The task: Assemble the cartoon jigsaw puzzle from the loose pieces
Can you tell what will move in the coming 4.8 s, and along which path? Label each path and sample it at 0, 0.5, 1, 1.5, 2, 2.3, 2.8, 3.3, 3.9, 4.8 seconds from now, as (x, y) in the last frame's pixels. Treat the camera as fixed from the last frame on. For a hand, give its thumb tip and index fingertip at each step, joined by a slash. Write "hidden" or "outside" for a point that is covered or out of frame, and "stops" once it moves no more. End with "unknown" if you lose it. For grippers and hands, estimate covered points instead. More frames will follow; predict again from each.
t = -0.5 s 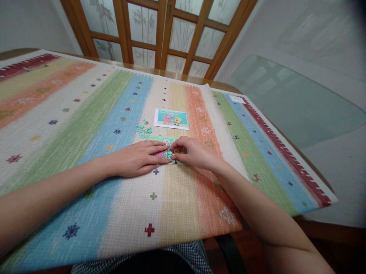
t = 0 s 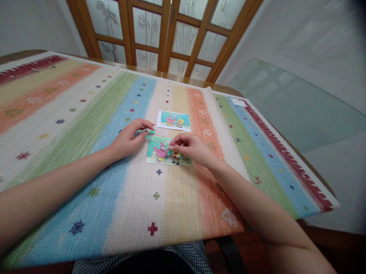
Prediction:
small turquoise jigsaw piece: (168, 147) (152, 151) (154, 151) (154, 153) (155, 153) hidden hidden hidden hidden hidden
turquoise-green jigsaw piece: hidden hidden hidden hidden hidden hidden hidden hidden (181, 144) (187, 137)
left hand: (148, 132)/(153, 131) (152, 139)/(157, 133) (151, 141)/(158, 136) (141, 130)/(148, 127) (140, 128)/(143, 125) (146, 135)/(150, 130) (151, 136)/(156, 129) (155, 130)/(155, 131) (178, 147)/(167, 149) (158, 150)/(165, 146)
right hand: (168, 149)/(170, 148) (152, 152)/(154, 152) (158, 150)/(155, 152) (161, 156)/(159, 161) (165, 155)/(157, 156) (185, 147)/(178, 147) (183, 148)/(177, 147) (188, 143)/(182, 142) (179, 144)/(177, 154) (189, 139)/(191, 147)

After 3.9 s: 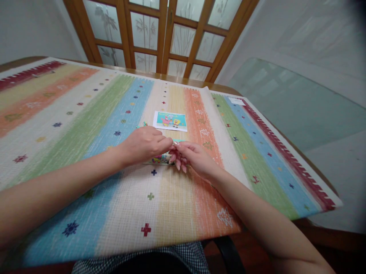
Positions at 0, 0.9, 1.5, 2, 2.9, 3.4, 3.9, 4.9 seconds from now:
turquoise-green jigsaw piece: (175, 144) (181, 137) (182, 141) (183, 155) (183, 135) stops
left hand: (172, 147)/(162, 149) (153, 151)/(160, 146) (155, 159)/(163, 151) (155, 159)/(163, 152) (147, 138)/(154, 134) (137, 128)/(140, 124) (147, 134)/(147, 132) (143, 134)/(142, 130)
right hand: (172, 144)/(171, 154) (184, 139)/(186, 147) (186, 144)/(186, 148) (186, 153)/(190, 159) (188, 136)/(187, 141) (186, 134)/(188, 138) (186, 134)/(185, 136) (187, 134)/(185, 136)

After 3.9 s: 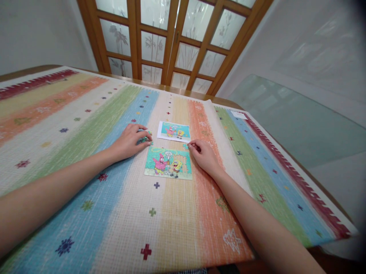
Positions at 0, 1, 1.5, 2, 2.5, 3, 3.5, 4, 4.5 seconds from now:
teal patterned jigsaw piece: hidden hidden hidden hidden (173, 147) (180, 155) (182, 168) stops
left hand: (151, 144)/(151, 141) (147, 143)/(146, 139) (149, 143)/(147, 139) (152, 138)/(148, 139) (173, 146)/(167, 147) (178, 158)/(179, 155) (174, 176)/(182, 177) stops
right hand: (190, 146)/(189, 147) (191, 145)/(189, 147) (191, 145)/(189, 147) (191, 145)/(189, 147) (184, 152)/(182, 150) (186, 159)/(186, 161) (189, 169)/(188, 175) stops

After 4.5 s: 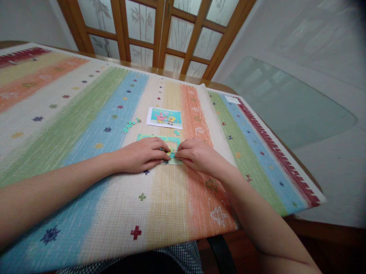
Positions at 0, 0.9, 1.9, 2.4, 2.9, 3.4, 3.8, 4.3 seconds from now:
turquoise-green jigsaw piece: (177, 132) (177, 132) (176, 134) (181, 141) (174, 147) (174, 147) (173, 151) (174, 151)
right hand: (179, 157)/(177, 161) (184, 156)/(179, 163) (177, 135)/(178, 134) (181, 137)/(179, 138) (174, 146)/(173, 147) (173, 147)/(173, 146) (175, 150)/(174, 148) (178, 151)/(176, 151)

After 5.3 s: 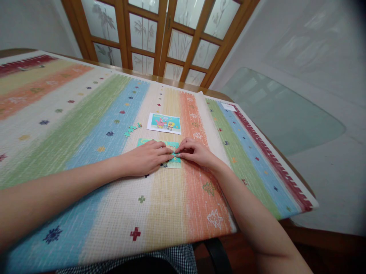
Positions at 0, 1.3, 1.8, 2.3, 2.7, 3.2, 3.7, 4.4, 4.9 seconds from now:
left hand: (162, 164)/(173, 160) (140, 128)/(136, 125) (137, 125)/(136, 126) (138, 127)/(141, 122) stops
right hand: (177, 155)/(176, 154) (176, 155)/(175, 154) (176, 156)/(176, 154) (177, 154)/(170, 150) (176, 154)/(166, 153) (176, 154)/(164, 154) (174, 153)/(163, 152) (168, 152)/(163, 147) (171, 149)/(166, 144)

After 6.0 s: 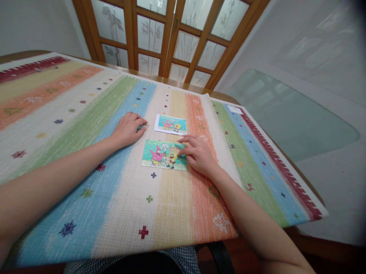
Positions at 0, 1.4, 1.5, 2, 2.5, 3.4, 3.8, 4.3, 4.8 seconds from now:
green knobbed jigsaw piece: hidden hidden hidden (150, 125) (169, 148) (164, 151) stops
left hand: (145, 128)/(146, 124) (147, 129)/(145, 129) (147, 129)/(145, 128) (149, 124)/(148, 127) (168, 150)/(169, 144) (164, 156)/(167, 154) stops
right hand: (187, 153)/(178, 157) (190, 146)/(182, 146) (190, 147)/(182, 147) (187, 147)/(178, 146) (174, 147)/(174, 154) (167, 153)/(171, 158) (167, 153)/(171, 158) (166, 156)/(171, 158) (167, 155)/(170, 155)

